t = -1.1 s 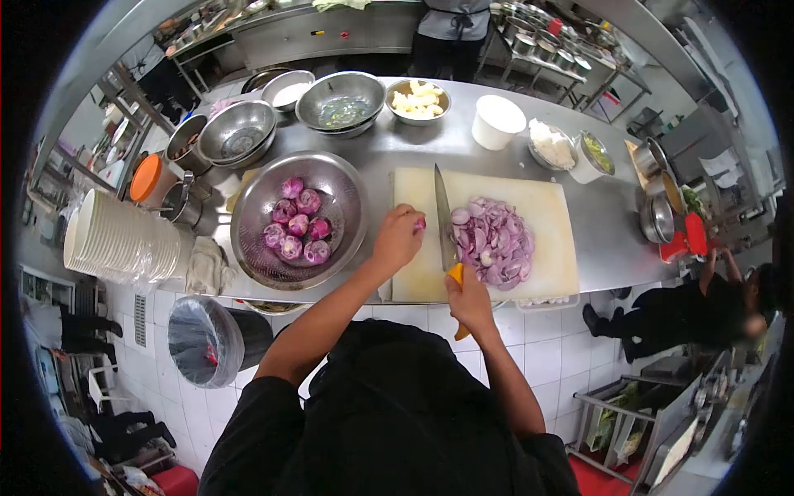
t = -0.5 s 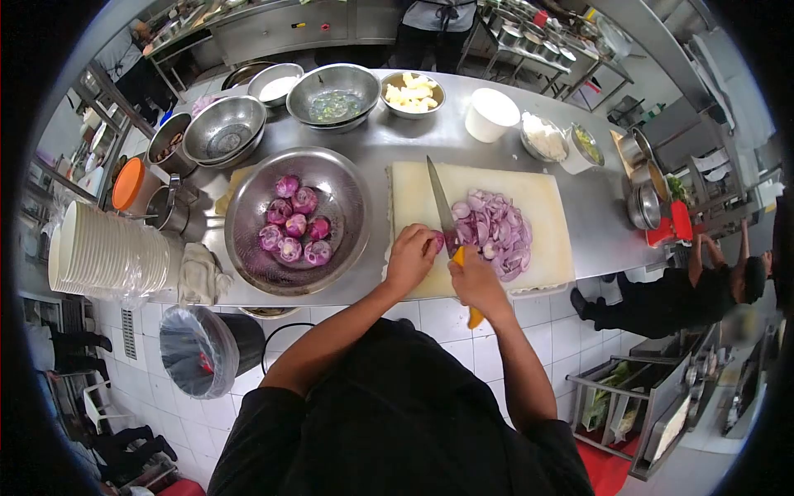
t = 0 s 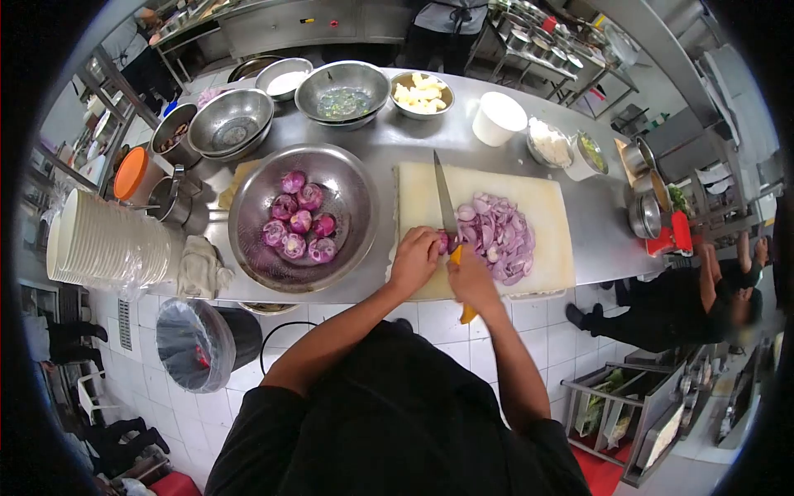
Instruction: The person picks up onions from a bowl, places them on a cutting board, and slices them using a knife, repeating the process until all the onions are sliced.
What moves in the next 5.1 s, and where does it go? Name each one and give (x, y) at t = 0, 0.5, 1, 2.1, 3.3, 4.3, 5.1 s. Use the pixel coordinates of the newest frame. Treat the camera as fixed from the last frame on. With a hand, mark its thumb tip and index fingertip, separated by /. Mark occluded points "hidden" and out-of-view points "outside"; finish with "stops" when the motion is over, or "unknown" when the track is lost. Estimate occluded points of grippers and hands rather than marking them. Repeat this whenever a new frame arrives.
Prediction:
peeled red onion piece: (440, 242) (440, 243) (439, 244) (443, 244) (439, 250) (432, 252) (425, 259)
left hand: (436, 244)/(438, 239) (436, 244)/(438, 240) (437, 243)/(438, 238) (439, 244)/(444, 236) (435, 245)/(435, 249) (435, 254)/(431, 251) (424, 271)/(416, 262)
right hand: (451, 264)/(461, 258) (449, 266)/(460, 259) (450, 269)/(460, 261) (445, 264)/(455, 257) (446, 268)/(456, 262) (583, 203)/(573, 201) (483, 93)/(488, 86)

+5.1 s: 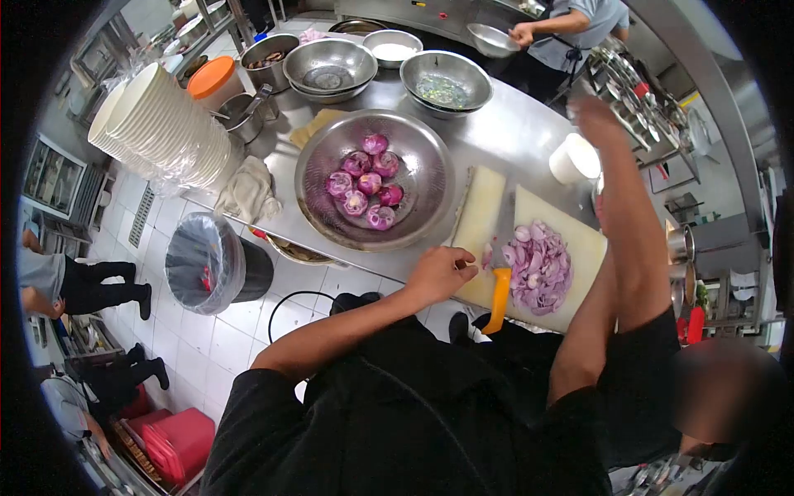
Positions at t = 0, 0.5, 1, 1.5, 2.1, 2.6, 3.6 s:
left hand: (475, 271)/(468, 260) (472, 268)/(468, 260) (487, 257)/(483, 255) (485, 253)/(483, 251) (487, 251)/(486, 253) (485, 251)/(486, 251) (474, 270)/(473, 259)
right hand: (574, 132)/(579, 127) (527, 273)/(536, 271) (502, 292)/(516, 279) (503, 286)/(514, 273) (495, 286)/(507, 275) (500, 288)/(512, 275) (533, 152)/(531, 157)

